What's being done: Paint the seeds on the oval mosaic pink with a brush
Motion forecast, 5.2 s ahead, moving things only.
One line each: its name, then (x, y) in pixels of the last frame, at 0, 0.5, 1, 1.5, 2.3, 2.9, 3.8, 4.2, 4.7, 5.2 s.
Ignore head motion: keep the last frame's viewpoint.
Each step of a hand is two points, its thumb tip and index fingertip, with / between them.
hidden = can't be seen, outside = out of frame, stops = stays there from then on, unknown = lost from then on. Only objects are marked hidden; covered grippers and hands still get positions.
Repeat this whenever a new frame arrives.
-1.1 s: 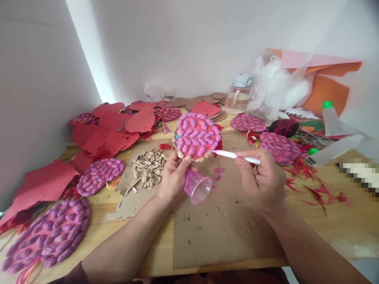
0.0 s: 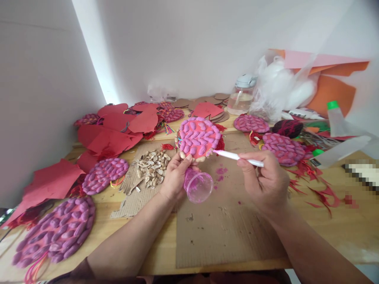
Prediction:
white brush pen: (238, 158) (240, 156) (235, 160) (230, 162) (233, 162) (234, 160) (233, 161) (232, 158) (229, 165) (230, 166)
right hand: (239, 162)/(240, 159) (240, 162)/(241, 157) (236, 165)/(237, 161) (235, 165)/(234, 164) (233, 165)/(235, 164) (234, 164)/(234, 163) (234, 165)/(234, 163) (234, 164)/(231, 157) (231, 168)/(230, 165) (231, 169)/(229, 166)

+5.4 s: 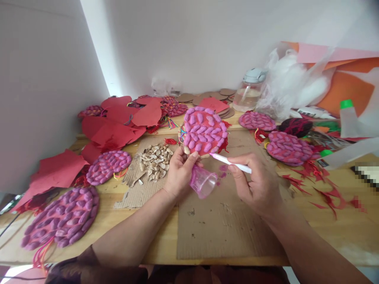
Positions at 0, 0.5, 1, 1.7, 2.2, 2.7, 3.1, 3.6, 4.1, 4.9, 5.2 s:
clear cup of pink paint: (204, 181) (202, 179) (201, 179) (195, 176) stops
white brush pen: (231, 163) (231, 162) (234, 160) (236, 157) (238, 157) (234, 157) (239, 155) (238, 156) (243, 153) (235, 157) (238, 155)
right hand: (235, 167)/(231, 163) (235, 165)/(232, 162) (237, 164)/(234, 160) (240, 163)/(238, 157) (241, 163)/(239, 156) (239, 162)/(236, 158) (241, 159)/(240, 154) (244, 156)/(242, 155) (245, 155)/(244, 153) (241, 160)/(241, 155) (241, 161)/(242, 155)

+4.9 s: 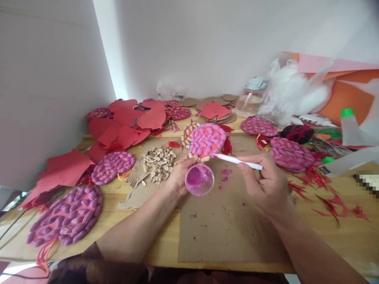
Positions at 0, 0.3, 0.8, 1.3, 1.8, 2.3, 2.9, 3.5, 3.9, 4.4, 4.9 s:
oval mosaic with pink seeds: (208, 141) (206, 139) (205, 138) (207, 134) (200, 135) (196, 129) (205, 130) (206, 130) (207, 132) (203, 132) (203, 134)
white brush pen: (237, 161) (240, 159) (239, 161) (240, 161) (245, 160) (221, 180) (211, 177) (212, 180) (211, 179) (210, 177) (212, 179)
left hand: (197, 157)/(197, 155) (197, 156)/(196, 154) (200, 154)/(194, 155) (202, 154)/(195, 155) (198, 152)/(191, 153) (196, 150)/(188, 153) (202, 153)/(194, 155) stops
right hand: (243, 164)/(243, 159) (243, 166)/(244, 159) (241, 165)/(241, 161) (240, 168)/(238, 163) (245, 166)/(247, 160) (230, 184)/(225, 176) (216, 186)/(209, 182) (217, 181)/(212, 181) (217, 184)/(213, 188) (217, 183)/(209, 178) (216, 181)/(212, 178)

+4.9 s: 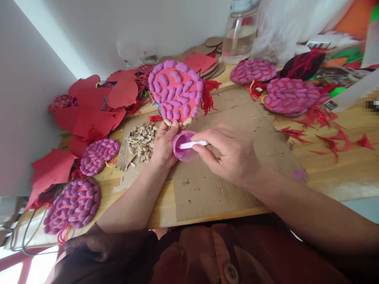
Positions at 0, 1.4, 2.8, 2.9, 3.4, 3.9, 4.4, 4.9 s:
oval mosaic with pink seeds: (176, 93) (179, 91) (180, 86) (180, 84) (175, 83) (176, 85) (176, 86) (178, 90)
clear cup of pink paint: (186, 146) (185, 147) (185, 150) (184, 150) (179, 151) (179, 151) (183, 152) (184, 150)
right hand: (196, 145)/(193, 143) (200, 146)/(193, 149) (200, 146)/(194, 151) (199, 149)/(194, 151) (199, 149)/(194, 153) (198, 151)/(194, 153) (197, 149)/(195, 153) (197, 147)/(194, 150)

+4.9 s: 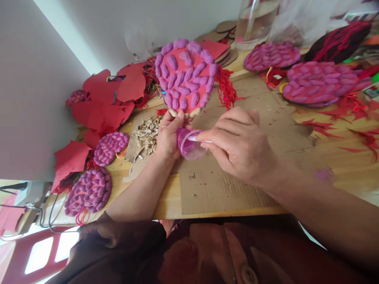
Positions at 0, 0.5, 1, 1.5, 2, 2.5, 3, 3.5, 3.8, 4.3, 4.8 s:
oval mosaic with pink seeds: (185, 78) (186, 79) (182, 79) (177, 86) (180, 83) (180, 86) (185, 88) (186, 86) (186, 83) (177, 85) (175, 84)
white brush pen: (198, 140) (201, 140) (202, 132) (226, 106) (235, 93) (231, 98) (236, 91) (238, 90) (240, 87) (223, 98) (218, 92)
right hand: (204, 139)/(202, 143) (207, 139)/(204, 144) (210, 130)/(206, 129) (243, 92)/(242, 94) (249, 97)/(247, 86) (245, 103)/(240, 93) (251, 98)/(247, 86) (254, 93)/(251, 83) (257, 89)/(254, 81) (234, 108)/(230, 96) (233, 109)/(231, 96)

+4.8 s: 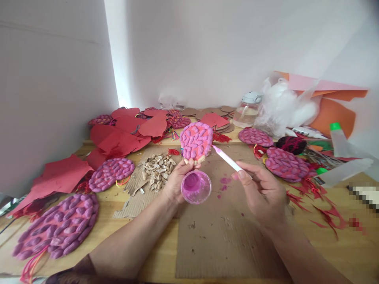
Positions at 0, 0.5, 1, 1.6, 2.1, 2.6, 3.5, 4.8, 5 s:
white brush pen: (228, 159) (227, 161) (223, 161) (223, 162) (221, 163) (224, 162) (222, 163) (232, 164) (233, 164)
right hand: (238, 174)/(236, 164) (236, 173)/(233, 166) (234, 176)/(225, 171) (234, 175)/(225, 172) (232, 177)/(224, 172) (235, 175)/(227, 169) (232, 177)/(223, 170) (241, 171)/(236, 161) (242, 170)/(236, 161)

